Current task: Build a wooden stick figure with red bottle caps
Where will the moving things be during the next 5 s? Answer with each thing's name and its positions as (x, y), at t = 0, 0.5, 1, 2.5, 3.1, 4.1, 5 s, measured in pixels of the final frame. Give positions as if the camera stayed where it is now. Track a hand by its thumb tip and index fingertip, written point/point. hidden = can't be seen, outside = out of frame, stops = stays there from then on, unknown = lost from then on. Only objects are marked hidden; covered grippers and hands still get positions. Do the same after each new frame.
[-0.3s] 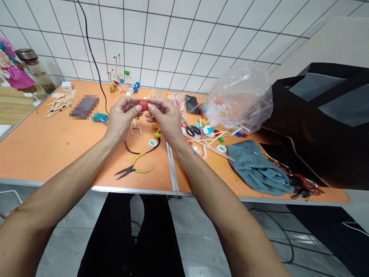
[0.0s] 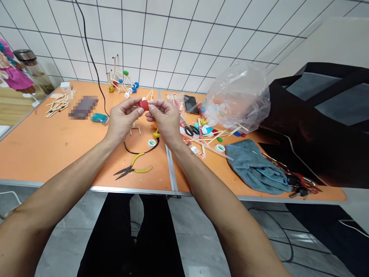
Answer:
joined red bottle caps: (144, 105) (141, 104) (144, 109) (143, 113) (147, 108) (143, 111) (143, 111)
left hand: (148, 107)/(140, 99) (147, 107)/(137, 102) (149, 111)/(138, 109) (143, 108)/(143, 112) (151, 111)/(146, 106) (149, 114)/(143, 111) (146, 115)/(144, 109)
right hand: (144, 100)/(147, 105) (138, 108)/(143, 102) (144, 115)/(143, 105) (140, 117)/(139, 114) (137, 111)/(144, 110) (136, 115)/(141, 114) (140, 115)/(139, 116)

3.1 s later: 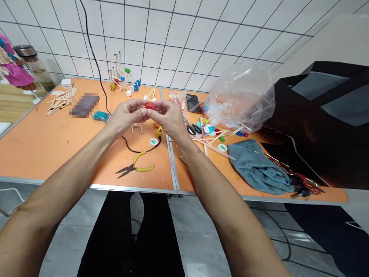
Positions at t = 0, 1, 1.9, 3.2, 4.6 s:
right hand: (139, 109)/(146, 108) (139, 113)/(143, 113) (143, 113)/(141, 115) (141, 109)/(141, 111) (144, 110)/(141, 103)

